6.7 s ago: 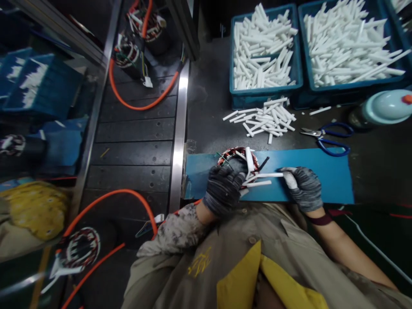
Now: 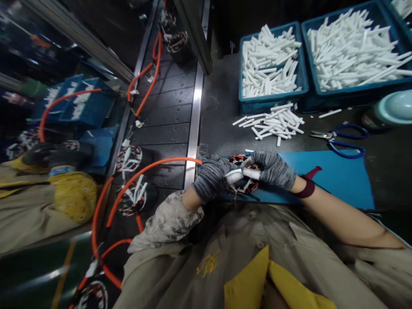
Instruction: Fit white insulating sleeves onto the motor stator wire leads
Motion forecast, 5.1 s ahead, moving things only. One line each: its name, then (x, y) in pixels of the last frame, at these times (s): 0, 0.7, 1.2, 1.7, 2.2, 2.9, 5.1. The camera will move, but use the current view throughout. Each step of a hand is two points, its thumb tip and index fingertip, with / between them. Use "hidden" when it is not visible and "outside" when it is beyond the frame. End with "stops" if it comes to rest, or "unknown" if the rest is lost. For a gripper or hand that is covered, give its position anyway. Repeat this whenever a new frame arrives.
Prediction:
motor stator with orange cable: (242, 174) (242, 174) (231, 168) (232, 166) (232, 167) (232, 165) (133, 155)
white insulating sleeve: hidden hidden (275, 140) (270, 170) (254, 164) (256, 156) hidden
left hand: (240, 173)/(234, 173) (227, 189)/(230, 176) (244, 190)/(235, 167) (232, 185)/(238, 174) (235, 183)/(242, 170) (243, 181)/(244, 170) (163, 158)/(151, 144)
right hand: (244, 170)/(242, 168) (254, 152)/(253, 149) (272, 145)/(271, 140) (265, 172)/(263, 167) (257, 163)/(254, 163) (245, 144)/(242, 140) (281, 165)/(274, 167)

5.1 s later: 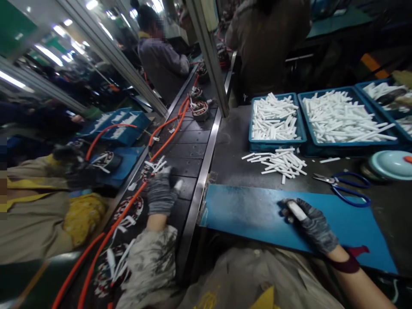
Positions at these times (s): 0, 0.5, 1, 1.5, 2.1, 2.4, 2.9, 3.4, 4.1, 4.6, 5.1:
motor stator with orange cable: (155, 175) (146, 183) stops
motor stator with orange cable: (200, 111) (200, 111) (202, 106) (216, 134) (246, 195) (251, 198) (243, 197) (244, 193) (249, 192) (250, 192) (255, 193)
left hand: (178, 181)/(170, 168) (211, 130)/(204, 118) (216, 116)/(215, 109) unknown
right hand: (287, 203)/(280, 204) (297, 225)/(287, 214) (298, 227)/(289, 209) (296, 220)/(288, 212) (285, 210)/(279, 204) (264, 204)/(257, 195) (251, 196)/(250, 190) (251, 195)/(246, 190) (264, 192)/(263, 189) (262, 207)/(257, 200) (288, 173)/(283, 169)

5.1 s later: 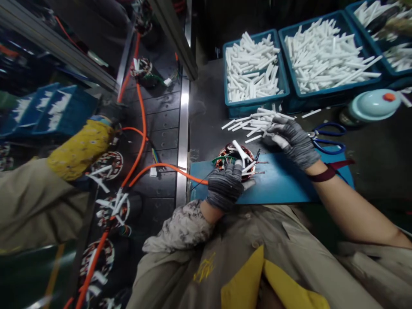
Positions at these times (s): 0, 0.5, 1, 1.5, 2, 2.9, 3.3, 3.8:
motor stator with orange cable: (237, 165) (239, 160) (236, 160) (235, 161) (233, 178) (227, 166) (229, 166) (220, 165)
white insulating sleeve: (270, 134) (273, 165) (255, 162) (255, 165) (257, 177) (248, 155) (252, 158) (242, 161)
white insulating sleeve: hidden hidden hidden hidden (240, 147) (248, 175) (246, 179) (241, 176)
left hand: (254, 182)/(238, 164) (232, 181)/(238, 172) (232, 178)/(237, 167) (243, 184)/(241, 166) (230, 197)/(238, 186) (237, 184)/(237, 174) (237, 184)/(235, 175) (225, 187)/(223, 176)
right hand: (270, 136)/(265, 133) (269, 166)/(263, 162) (260, 154)/(265, 172) (253, 160)/(248, 154) (240, 151)/(238, 144) (255, 176)/(249, 173) (246, 168)/(247, 189) (275, 172)/(271, 171)

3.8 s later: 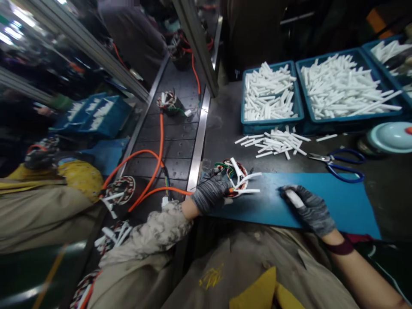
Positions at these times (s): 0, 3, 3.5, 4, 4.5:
motor stator with orange cable: (231, 178) (145, 167) stops
motor stator with orange cable: (169, 103) (174, 150) (250, 195) (254, 190) (250, 188)
left hand: (232, 200)/(232, 188) (192, 154)/(180, 146) (242, 211)/(244, 202) (211, 193)/(209, 192) (253, 186)/(251, 176)
right hand: (286, 191)/(281, 190) (281, 193)/(275, 190) (288, 182)/(282, 178) (264, 179)/(251, 176) (266, 180)/(254, 176)

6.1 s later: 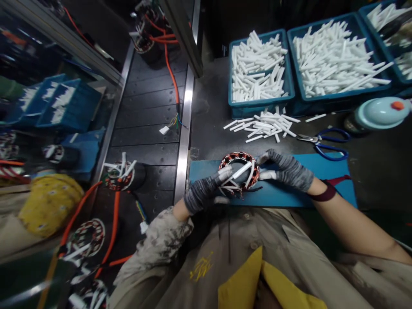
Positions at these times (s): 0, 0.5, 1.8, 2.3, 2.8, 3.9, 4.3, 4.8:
motor stator with orange cable: (239, 173) hidden (231, 175) stops
white insulating sleeve: hidden hidden hidden (245, 174) (253, 171) (255, 167) stops
white insulating sleeve: hidden hidden hidden hidden hidden (263, 178) (253, 180) (253, 183)
right hand: (259, 175)/(258, 163) (252, 144)/(250, 142) unknown

